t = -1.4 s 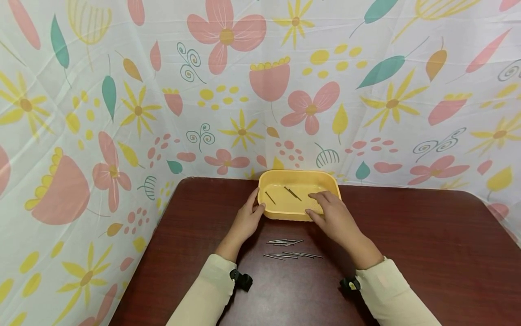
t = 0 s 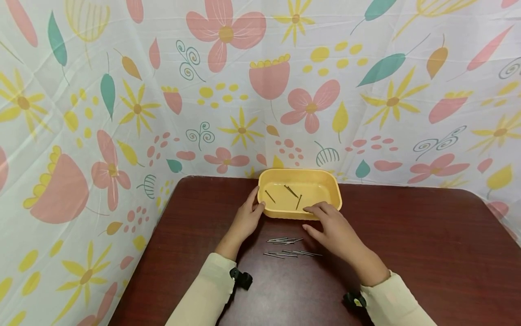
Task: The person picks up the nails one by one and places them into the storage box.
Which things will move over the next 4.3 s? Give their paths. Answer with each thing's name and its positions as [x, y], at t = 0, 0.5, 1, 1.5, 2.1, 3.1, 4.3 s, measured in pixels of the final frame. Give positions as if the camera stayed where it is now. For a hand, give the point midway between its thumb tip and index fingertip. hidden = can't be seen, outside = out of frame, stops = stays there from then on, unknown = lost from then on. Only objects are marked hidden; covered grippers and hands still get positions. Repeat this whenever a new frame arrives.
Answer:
metal nail: [301, 252] [301, 252] [301, 252] [300, 252] [299, 252] [300, 250] [300, 239]
right hand: [312, 219] [311, 229] [312, 245] [314, 253] [316, 252] [316, 251] [316, 242]

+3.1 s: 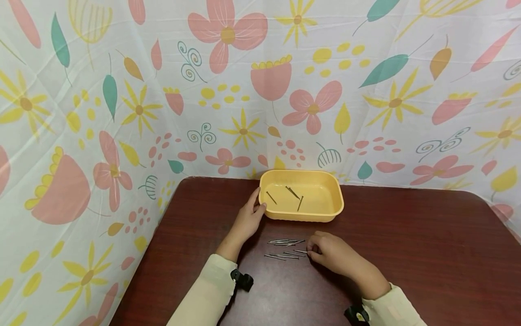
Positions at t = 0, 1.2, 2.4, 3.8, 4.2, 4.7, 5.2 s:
metal nail: [301, 252] [301, 241] [305, 222] [308, 207] [301, 202] stops
right hand: [318, 253] [318, 244] [321, 227] [322, 211] [320, 204] [320, 208] [319, 213]

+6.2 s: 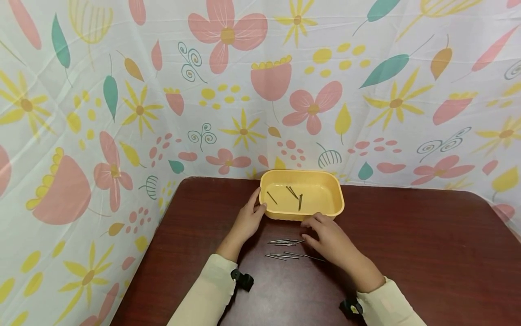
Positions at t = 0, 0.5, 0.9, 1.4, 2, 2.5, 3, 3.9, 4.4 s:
metal nail: [297, 243] [297, 243] [296, 243] [297, 245] [298, 245] [297, 246] [297, 247] [300, 236] [301, 232]
right hand: [311, 232] [312, 238] [314, 243] [316, 244] [317, 243] [315, 240] [315, 239] [314, 230] [313, 228]

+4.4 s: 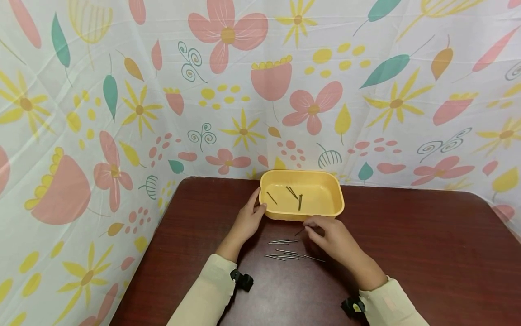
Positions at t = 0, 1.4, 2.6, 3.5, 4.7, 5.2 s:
metal nail: [300, 232] [311, 206] [312, 189] stops
right hand: [313, 228] [326, 209] [327, 201] [324, 219] [319, 258] [322, 258]

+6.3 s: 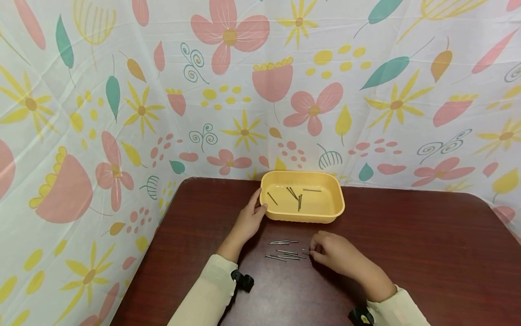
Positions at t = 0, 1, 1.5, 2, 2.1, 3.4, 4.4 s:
metal nail: [307, 251] [305, 229] [307, 214] [310, 205] [310, 203] [301, 201] [301, 201]
right hand: [321, 253] [317, 232] [319, 219] [322, 209] [322, 208] [321, 200] [304, 219]

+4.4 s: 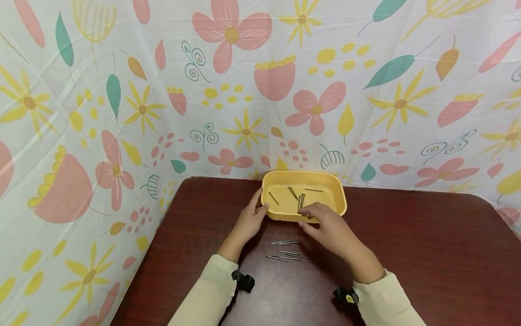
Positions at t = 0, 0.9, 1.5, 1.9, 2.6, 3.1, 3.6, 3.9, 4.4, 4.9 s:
metal nail: [291, 242] [291, 242] [289, 241] [289, 241] [288, 238] [289, 231] [295, 221] [301, 215] [310, 209] [314, 205]
right hand: [306, 219] [300, 239] [304, 243] [306, 243] [306, 241] [306, 234] [312, 224] [317, 219] [326, 214] [331, 210]

